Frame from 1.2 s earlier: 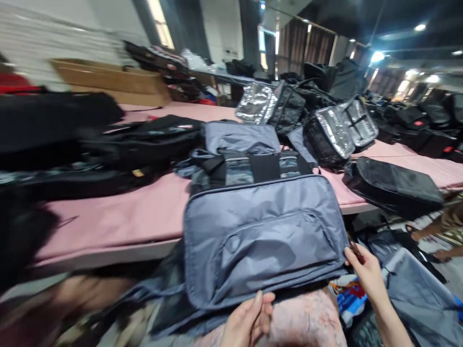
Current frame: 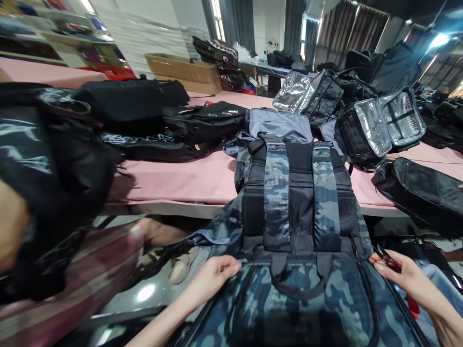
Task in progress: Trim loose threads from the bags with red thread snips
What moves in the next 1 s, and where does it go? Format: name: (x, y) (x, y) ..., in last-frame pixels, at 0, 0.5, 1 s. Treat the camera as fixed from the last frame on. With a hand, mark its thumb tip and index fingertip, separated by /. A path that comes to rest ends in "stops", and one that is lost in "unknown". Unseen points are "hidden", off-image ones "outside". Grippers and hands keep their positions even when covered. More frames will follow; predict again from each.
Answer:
blue camouflage backpack: (298, 241) (297, 211) (299, 229)
red thread snips: (388, 259) (388, 235) (403, 271)
left hand: (244, 262)/(234, 276) (237, 219)/(238, 220) (224, 253)/(239, 244)
right hand: (375, 265)/(370, 259) (375, 227)/(380, 230) (386, 265)/(387, 256)

